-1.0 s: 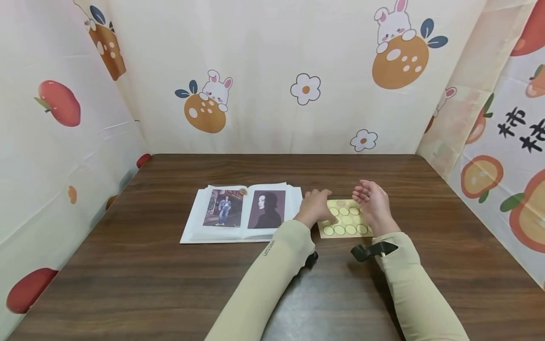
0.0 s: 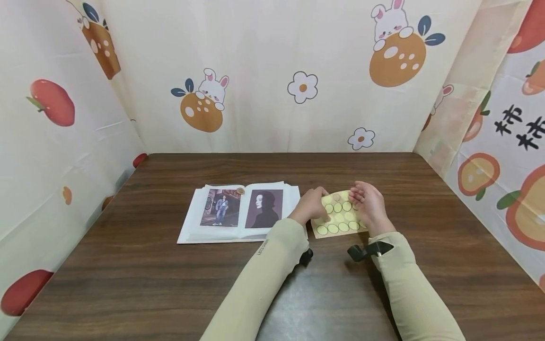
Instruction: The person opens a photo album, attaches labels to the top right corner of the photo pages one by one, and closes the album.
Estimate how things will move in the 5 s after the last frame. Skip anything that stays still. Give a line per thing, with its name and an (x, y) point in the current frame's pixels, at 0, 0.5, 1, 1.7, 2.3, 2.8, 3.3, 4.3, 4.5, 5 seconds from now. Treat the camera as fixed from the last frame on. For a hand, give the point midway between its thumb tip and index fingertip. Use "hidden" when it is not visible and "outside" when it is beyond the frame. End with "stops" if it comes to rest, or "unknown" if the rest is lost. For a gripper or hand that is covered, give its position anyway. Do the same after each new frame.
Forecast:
yellow sheet of round stickers: (341, 214) (338, 197) (340, 199) (337, 197) (337, 201) (340, 209) (344, 216) stops
round gold sticker: hidden hidden hidden hidden hidden (344, 179) (344, 179) (327, 182) (323, 183) (313, 181)
left hand: (330, 209) (337, 186) (339, 179) (337, 177) (332, 181) (329, 186) (330, 193) (302, 178) (296, 180) (283, 184)
right hand: (358, 183) (346, 180) (341, 177) (342, 175) (348, 175) (348, 177) (349, 178) (332, 180) (328, 181) (318, 179)

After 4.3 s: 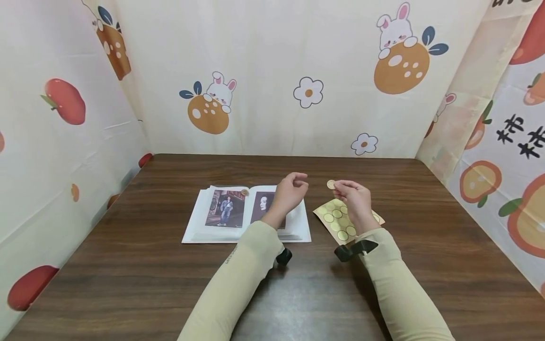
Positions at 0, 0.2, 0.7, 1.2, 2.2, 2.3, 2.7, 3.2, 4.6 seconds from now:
round gold sticker: (331, 185) (327, 186) (318, 184) (309, 183) (297, 181) (295, 181) (289, 184) (284, 192) (283, 196)
left hand: (307, 181) (301, 183) (288, 186) (275, 196) (284, 221) stops
right hand: (336, 183) (332, 184) (323, 182) (314, 181) (301, 180) (299, 180) (292, 183) (287, 191) (287, 196)

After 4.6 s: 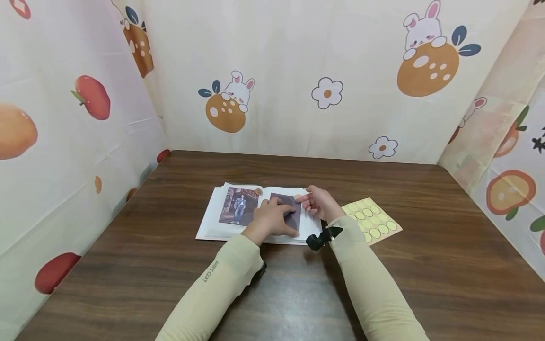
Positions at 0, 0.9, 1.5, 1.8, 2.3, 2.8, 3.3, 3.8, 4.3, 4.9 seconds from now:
left hand: (297, 223) (297, 224) (290, 213) (279, 205) (259, 200) (236, 199) (216, 202) (214, 207) (215, 210) (215, 212)
right hand: (302, 197) (304, 193) (315, 188) (321, 187) (333, 188) (346, 192) (338, 193) (321, 200) (314, 209) (311, 213)

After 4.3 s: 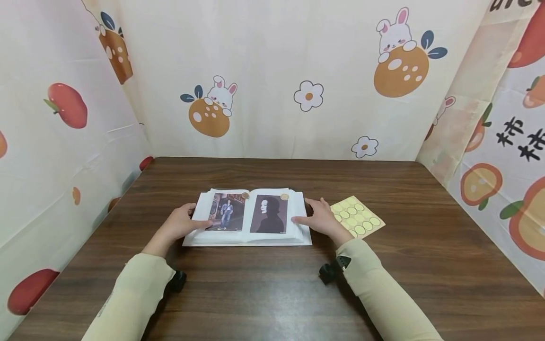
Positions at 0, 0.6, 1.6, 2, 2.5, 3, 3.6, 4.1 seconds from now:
white photo album: (247, 217) (247, 217) (250, 214) (253, 213) (263, 211) (271, 210) (274, 210) (277, 211)
left hand: (201, 215) (201, 218) (205, 199) (218, 193) (243, 186) (274, 190) (297, 215) (302, 224)

